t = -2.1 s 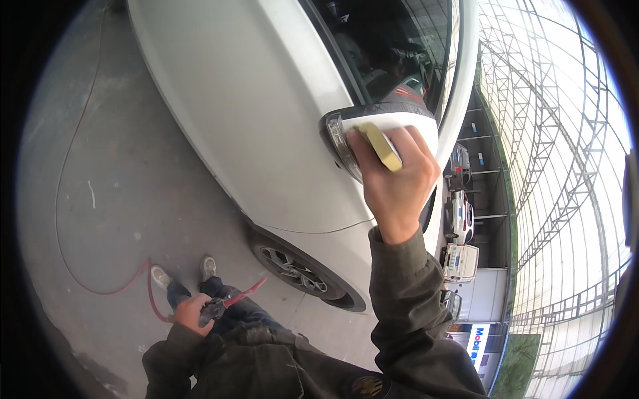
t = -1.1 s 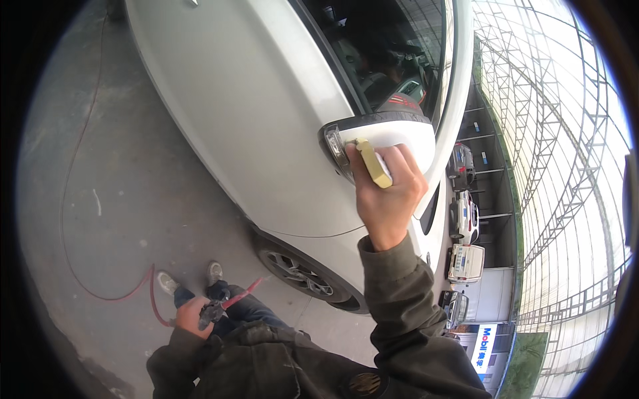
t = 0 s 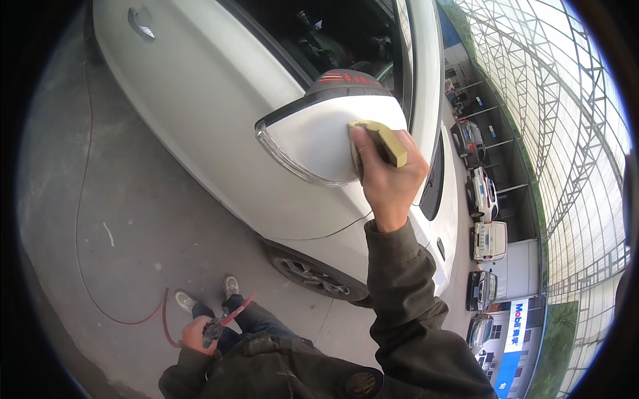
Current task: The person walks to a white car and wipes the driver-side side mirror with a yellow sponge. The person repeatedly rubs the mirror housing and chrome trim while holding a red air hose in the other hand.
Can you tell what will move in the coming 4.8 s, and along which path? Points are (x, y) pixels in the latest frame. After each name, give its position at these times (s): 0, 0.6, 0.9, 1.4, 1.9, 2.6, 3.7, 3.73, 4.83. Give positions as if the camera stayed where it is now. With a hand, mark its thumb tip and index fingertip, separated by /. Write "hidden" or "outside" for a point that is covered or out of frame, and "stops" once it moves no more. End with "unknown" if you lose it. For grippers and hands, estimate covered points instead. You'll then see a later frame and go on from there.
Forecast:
yellow sanding sponge: (380, 143) (351, 163) (366, 161) (387, 147) (350, 146) (414, 133) (305, 162) (304, 160) (304, 148)
air blow gun with red hose: (216, 328) (217, 331) (215, 331) (204, 318) (170, 298) (167, 295) (163, 295) (162, 295) (167, 300)
left hand: (216, 335)/(212, 325) (217, 336)/(213, 327) (217, 335)/(210, 327) (211, 319)/(202, 316) (179, 302)/(171, 295) (176, 300)/(167, 294) (171, 300)/(166, 291) (172, 300)/(167, 291) (175, 303)/(167, 298)
right hand: (348, 133)/(365, 137) (329, 148)/(347, 155) (355, 141)/(363, 147) (388, 162)/(390, 127) (329, 169)/(321, 135) (407, 149)/(414, 114) (297, 155)/(313, 147) (296, 156)/(312, 147) (303, 142)/(314, 132)

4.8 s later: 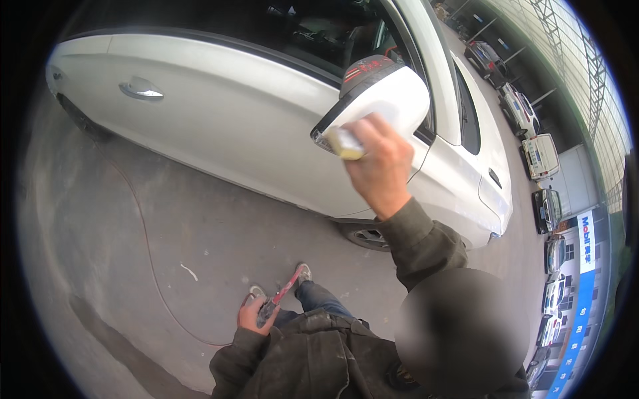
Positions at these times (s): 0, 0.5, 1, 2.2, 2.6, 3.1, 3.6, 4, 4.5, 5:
yellow sanding sponge: (344, 143) (357, 110) (400, 104) (392, 124) (386, 124) (414, 107) (405, 116) (385, 110) (377, 104) (365, 100)
air blow gun with red hose: (269, 308) (263, 311) (266, 310) (358, 298) (366, 296) (361, 294) (359, 295) (358, 295) (367, 290) (364, 291)
left hand: (277, 308)/(268, 306) (273, 309)/(261, 311) (277, 311)/(267, 310) (361, 306)/(353, 298) (367, 304)/(359, 295) (362, 303)/(354, 294) (360, 303)/(352, 295) (361, 302)/(353, 293) (366, 298)/(360, 290) (364, 299)/(358, 292)
right hand: (341, 137)/(347, 127) (342, 107)/(363, 107) (378, 111)/(395, 99) (375, 133)/(390, 118) (367, 134)/(384, 118) (389, 119)/(402, 102) (386, 145)/(375, 119) (385, 138)/(362, 128) (384, 137)/(356, 135) (372, 139)/(340, 137)

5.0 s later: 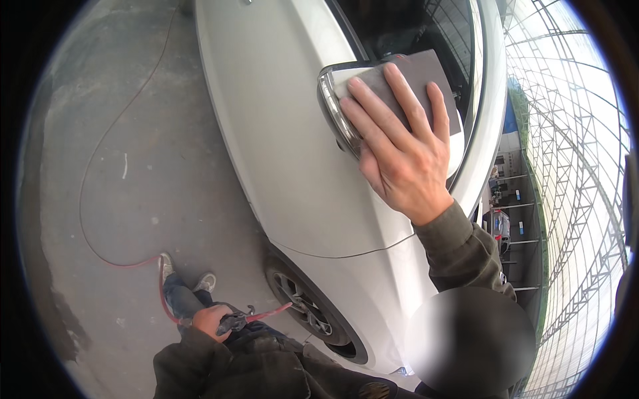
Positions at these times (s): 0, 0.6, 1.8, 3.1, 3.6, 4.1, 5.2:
yellow sanding sponge: (401, 100) (436, 162) (431, 123) (399, 280) (293, 285) (252, 286) (259, 313)
air blow gun with red hose: (236, 321) (233, 320) (233, 315) (187, 230) (208, 295) (203, 281) (193, 264)
left hand: (230, 328)/(229, 316) (228, 329)/(227, 315) (228, 325)/(228, 310) (215, 236)/(198, 256) (226, 295)/(214, 302) (229, 294)/(221, 276) (217, 275)/(213, 273)
right hand: (374, 152)/(348, 109) (395, 195)/(389, 157) (368, 155)/(405, 91) (416, 288)/(408, 265) (328, 270)/(303, 266) (282, 262)/(262, 265) (262, 309)/(266, 284)

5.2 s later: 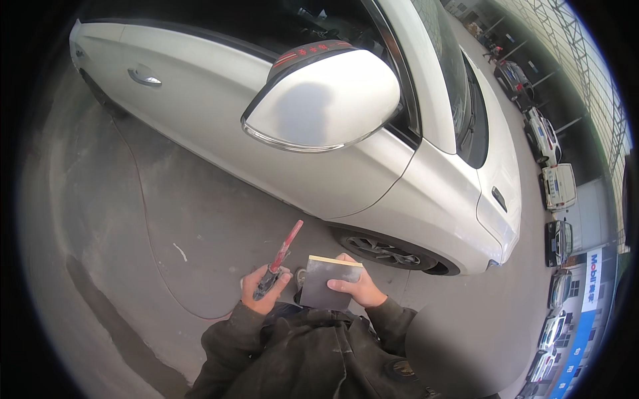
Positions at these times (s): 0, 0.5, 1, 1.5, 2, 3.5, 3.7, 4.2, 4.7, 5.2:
yellow sanding sponge: (329, 282) (395, 134) (375, 128) (377, 132) (372, 137) (362, 128) (365, 128) (349, 131) (336, 127) (338, 126)
air blow gun with red hose: (270, 278) (313, 301) (328, 294) (325, 298) (329, 297) (320, 299) (321, 300) (319, 298) (310, 295) (306, 295)
left hand: (289, 275)/(287, 275) (324, 293)/(316, 288) (335, 293)/(328, 284) (334, 293)/(325, 289) (335, 295)/(327, 289) (328, 295)/(319, 292) (326, 297)/(318, 292) (324, 296)/(316, 290) (316, 294)/(308, 289) (310, 293)/(304, 287)
right hand: (329, 279)/(324, 259) (377, 145)/(383, 120) (351, 135)/(360, 114) (357, 131)/(364, 117) (352, 132)/(356, 123) (339, 130)/(344, 118) (342, 128)/(347, 117) (324, 127)/(328, 120) (313, 123)/(318, 116) (313, 119)/(319, 113)

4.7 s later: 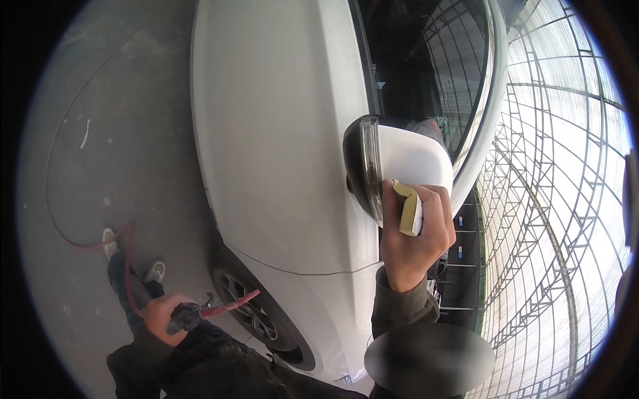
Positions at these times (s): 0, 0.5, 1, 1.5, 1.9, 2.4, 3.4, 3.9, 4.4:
yellow sanding sponge: (408, 206) (413, 208) (414, 205) (412, 195) (392, 265) (276, 294) (264, 333) (302, 326) (414, 216)
air blow gun with red hose: (188, 315) (185, 312) (184, 310) (186, 313) (192, 319) (217, 314) (226, 338) (222, 334) (212, 336)
left hand: (195, 318)/(191, 307) (189, 313)/(187, 302) (185, 312)/(186, 299) (186, 315)/(188, 302) (201, 319)/(195, 311) (231, 314)/(221, 300) (236, 344)/(240, 327) (244, 338)/(234, 318) (231, 339)/(221, 316)
right hand: (389, 183)/(407, 186) (395, 181)/(412, 185) (397, 184)/(412, 187) (395, 183)/(412, 186) (372, 260)/(387, 257) (273, 296)/(269, 283) (285, 294)/(266, 282) (303, 326)/(294, 311) (398, 210)/(420, 198)

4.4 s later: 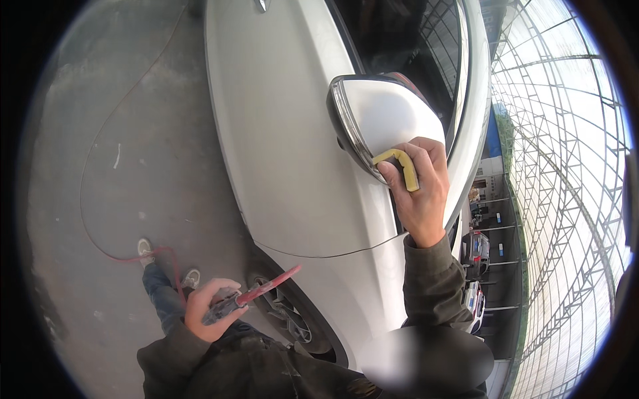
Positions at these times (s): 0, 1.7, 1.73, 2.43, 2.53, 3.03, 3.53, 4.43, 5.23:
yellow sanding sponge: (398, 167) (410, 144) (411, 143) (414, 126) (414, 125) (410, 130) (405, 135) (405, 135) (409, 154)
air blow gun with red hose: (226, 306) (220, 289) (221, 289) (219, 283) (218, 283) (219, 284) (222, 282) (218, 277) (211, 283)
left hand: (244, 310)/(235, 287) (233, 295)/(229, 271) (233, 295)/(229, 270) (232, 290)/(228, 266) (231, 289)/(227, 266) (230, 289)/(227, 267) (225, 291)/(230, 268) (225, 283)/(225, 264) (225, 286)/(219, 271)
right hand: (381, 162)/(401, 149) (384, 136)/(403, 128) (385, 135)/(405, 126) (393, 119)/(410, 114) (394, 116)/(410, 112) (390, 122)/(407, 117) (381, 125)/(396, 123) (382, 127)/(396, 125) (385, 144)/(400, 139)

